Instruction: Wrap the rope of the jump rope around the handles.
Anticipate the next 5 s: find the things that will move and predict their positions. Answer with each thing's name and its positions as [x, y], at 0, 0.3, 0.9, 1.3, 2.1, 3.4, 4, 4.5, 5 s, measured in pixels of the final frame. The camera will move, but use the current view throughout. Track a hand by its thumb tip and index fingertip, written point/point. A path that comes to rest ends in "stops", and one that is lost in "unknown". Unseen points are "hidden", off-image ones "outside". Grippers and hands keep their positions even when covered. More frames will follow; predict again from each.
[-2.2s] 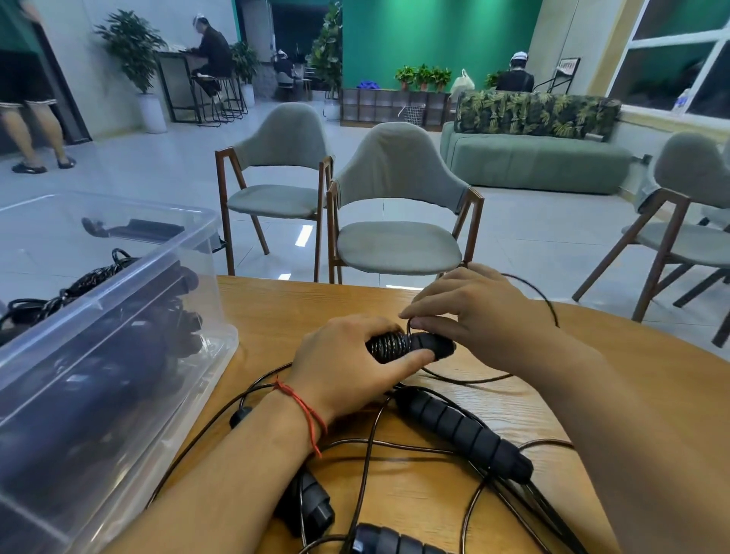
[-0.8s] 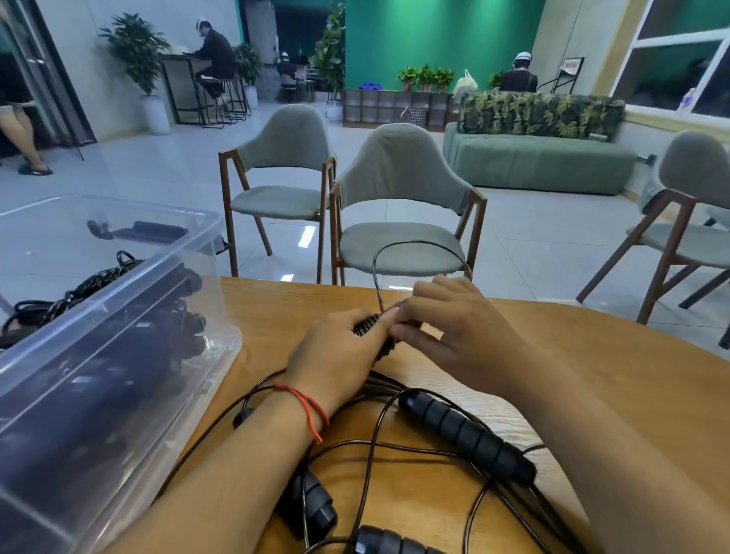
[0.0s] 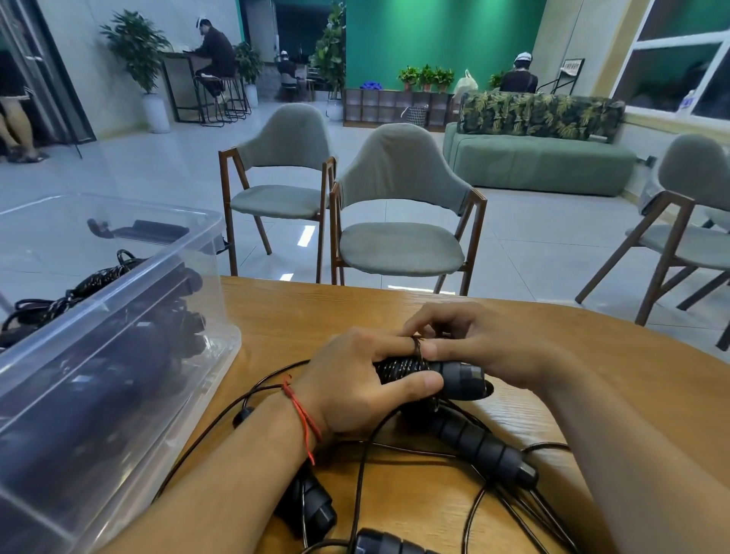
black jump rope with foam handles: [413, 375] [419, 367] [417, 352] [385, 303] [371, 299] [391, 302] [379, 313] [358, 300] [358, 293]
left hand: [436, 372]/[434, 367] [430, 356]/[436, 363] [431, 373]/[432, 357] [384, 300]/[383, 292] [392, 308]/[378, 286] [388, 317]/[392, 268] [408, 316]/[390, 294] [373, 296]/[361, 281] [384, 288]/[365, 285]
right hand: [417, 347]/[403, 340] [419, 322]/[429, 349] [435, 321]/[440, 334] [427, 308]/[436, 340] [409, 297]/[412, 311] [409, 305]/[410, 329] [415, 294]/[402, 295] [387, 299]/[373, 276] [374, 305]/[390, 275]

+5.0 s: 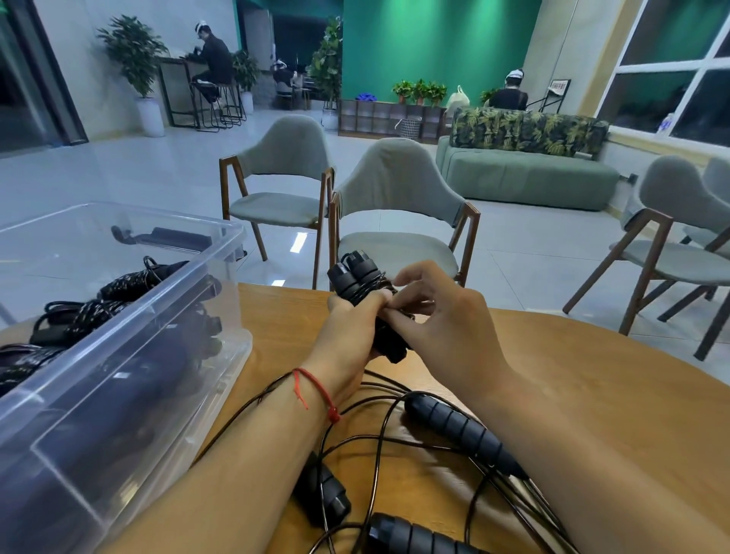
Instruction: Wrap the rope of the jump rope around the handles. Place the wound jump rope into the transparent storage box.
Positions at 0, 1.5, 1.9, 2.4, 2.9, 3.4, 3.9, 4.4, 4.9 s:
black jump rope with foam handles: [367, 299] hidden outside outside outside outside outside [13, 258] outside
left hand: [391, 295]/[371, 292] outside outside outside/[32, 261] [32, 318]/[77, 290] [40, 296]/[82, 232] [50, 312]/[79, 264] [65, 324]/[90, 285] [43, 276]/[57, 233]
right hand: [384, 311]/[398, 284] outside [17, 227]/[65, 210] [127, 267]/[157, 248] [128, 300]/[151, 274] [111, 289]/[149, 245] [134, 264]/[113, 226] [121, 262]/[130, 246] [109, 254]/[115, 191]

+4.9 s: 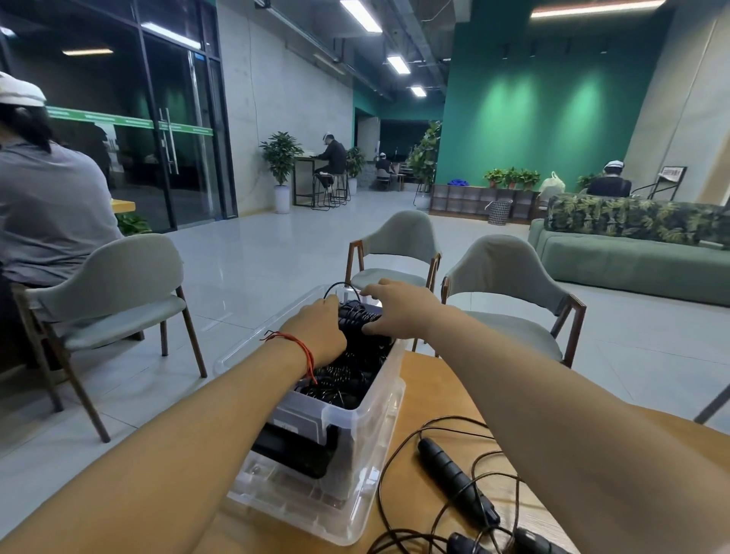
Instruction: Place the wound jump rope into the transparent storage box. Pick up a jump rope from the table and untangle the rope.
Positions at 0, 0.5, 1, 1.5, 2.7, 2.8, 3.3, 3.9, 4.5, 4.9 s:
black jump rope with foam handles: [357, 316] [377, 335] [407, 363] stops
black jump rope with foam handles: [511, 497] [511, 497] [511, 497] [532, 481] [543, 358] [558, 350] [566, 369] [593, 383] [542, 391] [569, 377]
left hand: [335, 333]/[338, 310] [403, 318]/[403, 303] [524, 460]/[528, 432] [483, 531]/[464, 515] [620, 222]/[617, 256] [630, 192]/[637, 227] [701, 259]/[687, 281] [535, 276]/[541, 312] [683, 210]/[677, 251] [633, 298]/[617, 305]
right hand: [363, 324]/[362, 288] [433, 323]/[431, 292] [591, 453]/[585, 432] outside/[550, 510] [661, 391]/[654, 395] [678, 367]/[670, 366] [688, 293]/[669, 296] outside [595, 321]/[575, 334] [707, 213]/[663, 235]

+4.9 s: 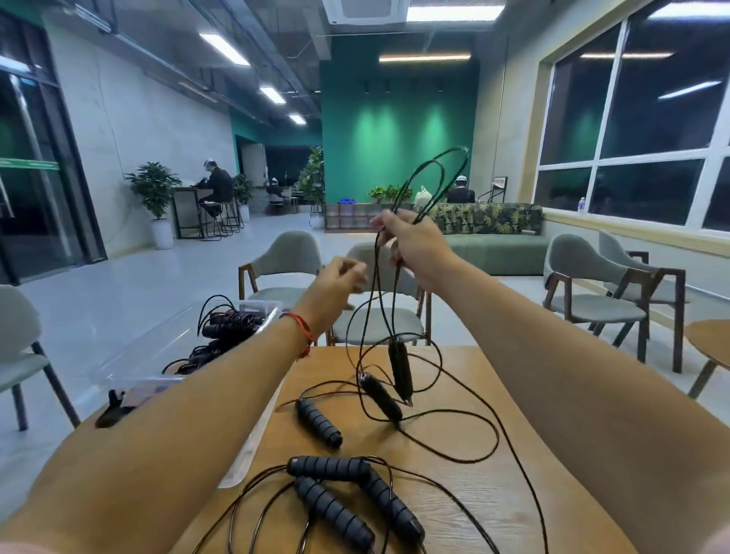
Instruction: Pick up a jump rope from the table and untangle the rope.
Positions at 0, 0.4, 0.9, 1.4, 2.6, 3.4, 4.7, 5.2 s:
black jump rope with foam handles: [390, 331] [400, 322] [412, 327] [420, 331] [406, 340] [394, 343] [402, 327] [397, 335]
left hand: [363, 264]/[365, 270] [371, 330]/[376, 331] [396, 307]/[415, 357] [337, 254]/[348, 273] [359, 262]/[362, 266] [372, 212]/[375, 224] [357, 296]/[354, 297] [327, 353]/[336, 343]
right hand: [387, 215]/[375, 229] [421, 159]/[406, 172] [410, 168]/[400, 182] [421, 210]/[424, 214] [390, 208]/[387, 218] [371, 247]/[368, 241] [437, 177]/[430, 187] [450, 179]/[440, 190]

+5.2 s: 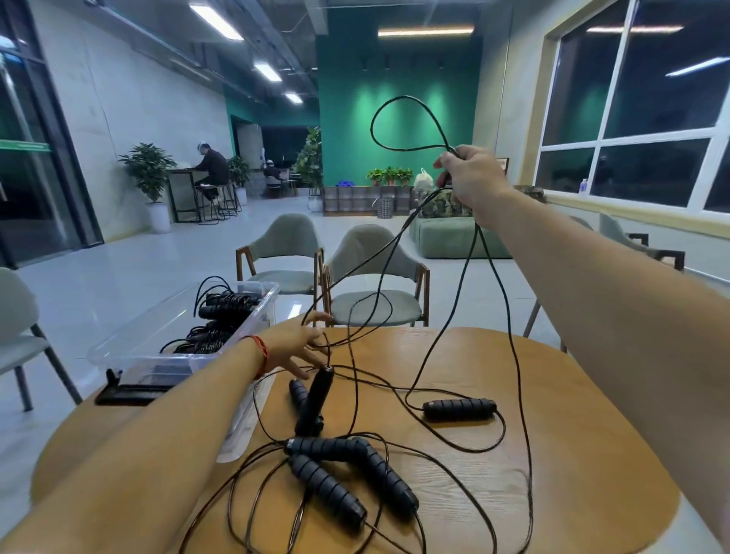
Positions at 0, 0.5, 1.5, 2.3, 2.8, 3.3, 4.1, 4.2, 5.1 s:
black jump rope with foam handles: [394, 314] [384, 326] [382, 324] [392, 312] [396, 323] [379, 328] [391, 325] [391, 326] [390, 345]
left hand: [323, 332]/[333, 323] [327, 428]/[323, 404] [328, 351]/[327, 348] [325, 295]/[326, 295] [358, 214]/[356, 236] [352, 209]/[335, 233] [315, 247]/[307, 275] [310, 220]/[303, 250] [360, 238]/[352, 251]
right hand: [448, 155]/[437, 166] [412, 186]/[406, 198] [413, 189]/[407, 204] [408, 154]/[398, 170] [426, 172]/[429, 199] [396, 221]/[386, 211] [450, 172]/[445, 192] [439, 204]/[437, 221] [362, 233]/[366, 240]

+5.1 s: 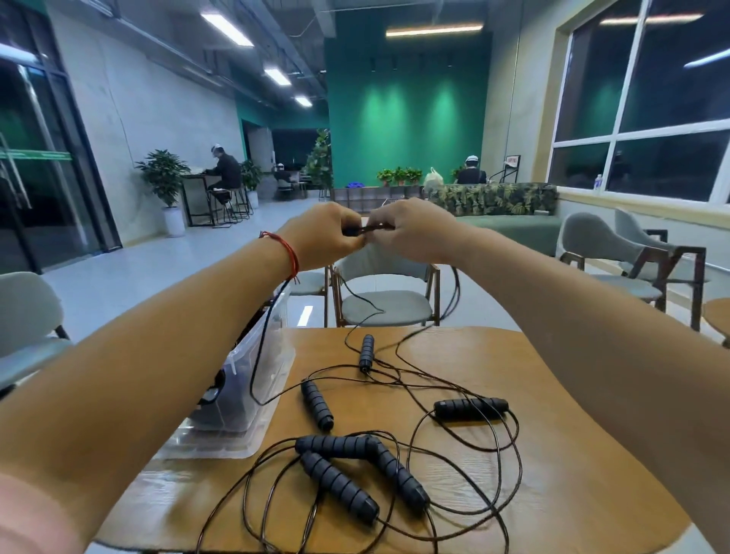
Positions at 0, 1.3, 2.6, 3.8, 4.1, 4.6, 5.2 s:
black jump rope with foam handles: [399, 343] [403, 335] [399, 364] [387, 362] [390, 357] [411, 360] [412, 340]
left hand: [368, 238]/[361, 251] [341, 192]/[335, 202] [325, 278]/[349, 254] [354, 217]/[360, 217] [366, 224]/[357, 229] [366, 305]/[366, 325] [376, 234]/[361, 224]
right hand: [370, 233]/[374, 240] [394, 235]/[399, 207] [378, 223]/[376, 235] [346, 294]/[326, 289] [359, 231]/[349, 240] [409, 181]/[407, 190] [379, 240]/[372, 256]

